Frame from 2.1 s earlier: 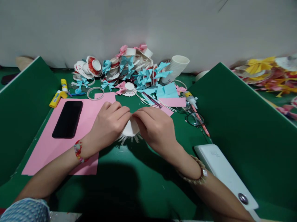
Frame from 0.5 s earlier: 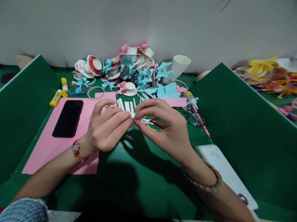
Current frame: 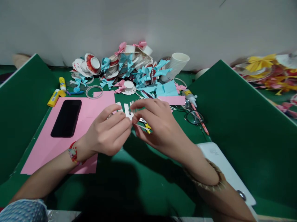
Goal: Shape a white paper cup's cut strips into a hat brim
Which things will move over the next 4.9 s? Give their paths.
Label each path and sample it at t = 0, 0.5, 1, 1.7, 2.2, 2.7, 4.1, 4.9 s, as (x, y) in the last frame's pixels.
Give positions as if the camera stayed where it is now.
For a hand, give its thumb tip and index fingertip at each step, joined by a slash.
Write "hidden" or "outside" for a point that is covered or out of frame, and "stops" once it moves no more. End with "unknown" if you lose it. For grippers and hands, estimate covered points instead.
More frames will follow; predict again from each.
white paper cup cut into strips: (129, 120) (129, 129) (130, 130) (130, 123) (130, 124) (131, 122) (130, 135) (131, 132)
left hand: (132, 126)/(127, 132) (130, 119)/(131, 123) (129, 117)/(132, 120) (127, 124)/(130, 123) (125, 125)/(133, 125) (126, 122)/(133, 124) (129, 122)/(129, 123) (130, 121)/(130, 123)
right hand: (137, 122)/(133, 124) (134, 118)/(130, 123) (134, 117)/(132, 121) (132, 118)/(140, 86) (134, 119)/(141, 112) (137, 118)/(145, 109) (136, 120)/(137, 110) (144, 107)/(146, 95)

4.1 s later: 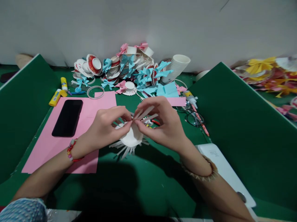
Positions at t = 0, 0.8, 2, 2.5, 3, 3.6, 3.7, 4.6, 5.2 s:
white paper cup cut into strips: (131, 134) (132, 131) (130, 123) (130, 128) (138, 133) (141, 136) (141, 136) (124, 127) (128, 126)
left hand: (130, 121)/(131, 123) (131, 121)/(131, 123) (128, 114)/(130, 110) (138, 138)/(134, 127) (139, 143)/(139, 135) (84, 113)/(67, 105) (83, 112)/(67, 103) (123, 119)/(128, 121) (123, 121)/(134, 118)
right hand: (137, 120)/(138, 110) (145, 108)/(147, 96) (135, 113)/(132, 117) (128, 129)/(126, 111) (128, 139)/(135, 117) (131, 142)/(138, 122) (131, 142)/(138, 123) (131, 136)/(134, 122) (135, 132)/(133, 129)

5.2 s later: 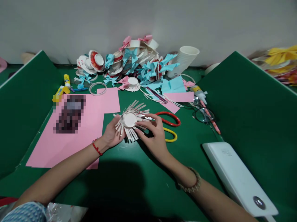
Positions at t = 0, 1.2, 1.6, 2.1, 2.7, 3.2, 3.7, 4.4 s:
white paper cup cut into strips: (130, 121) (136, 123) (135, 119) (139, 119) (135, 112) (137, 113) (139, 113) (138, 117)
left hand: (124, 115)/(137, 114) (133, 121)/(130, 117) (131, 119)/(125, 114) (130, 118)/(127, 115) (126, 115)/(123, 112) (135, 123)/(130, 115) (137, 125)/(133, 117) (138, 126)/(136, 130)
right hand: (137, 128)/(136, 125) (156, 115)/(158, 113) (157, 115)/(156, 112) (156, 115)/(158, 114) (144, 124)/(149, 116) (146, 122)/(149, 120) (145, 124)/(149, 118) (141, 126)/(148, 118)

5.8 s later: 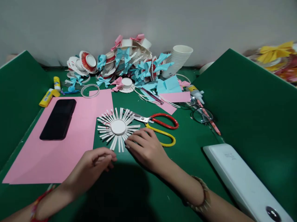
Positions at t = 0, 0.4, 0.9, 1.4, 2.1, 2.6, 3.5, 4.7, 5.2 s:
left hand: (113, 156)/(118, 160) (120, 143)/(130, 130) (114, 161)/(117, 140) (123, 148)/(124, 144) (118, 147)/(127, 140) (116, 144)/(123, 138) (116, 144)/(124, 139) stops
right hand: (128, 144)/(126, 144) (126, 151)/(125, 148) (127, 150)/(125, 147) (133, 148)/(127, 143) (132, 146)/(132, 148) (132, 148)/(131, 149) (131, 137)/(130, 141) (130, 135)/(131, 138) (130, 135)/(130, 138)

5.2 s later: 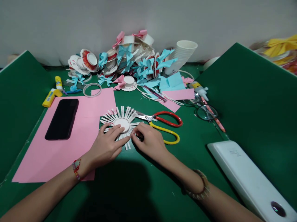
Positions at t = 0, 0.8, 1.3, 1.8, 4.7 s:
left hand: (120, 142)/(130, 137) (120, 142)/(128, 137) (121, 143)/(128, 138) (119, 141)/(125, 136) (127, 139)/(130, 144)
right hand: (134, 134)/(133, 136) (132, 135)/(132, 138) (131, 136)/(131, 139) (132, 137)/(131, 139) (149, 127)/(152, 120)

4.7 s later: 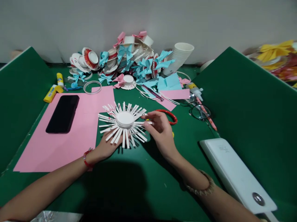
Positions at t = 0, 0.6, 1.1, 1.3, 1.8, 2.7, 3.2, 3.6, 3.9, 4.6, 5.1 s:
left hand: (125, 134)/(127, 140) (112, 147)/(122, 143) (118, 144)/(126, 139) (119, 144)/(126, 139) (119, 142)/(125, 139) (120, 144)/(127, 139) stops
right hand: (145, 122)/(149, 116) (134, 135)/(124, 129) (135, 135)/(124, 129) (133, 138)/(128, 135) (132, 142)/(127, 141) (133, 132)/(131, 133) (129, 145)/(126, 137) (134, 137)/(131, 137) (133, 132)/(129, 130) (136, 142)/(135, 141) (136, 140)/(135, 137)

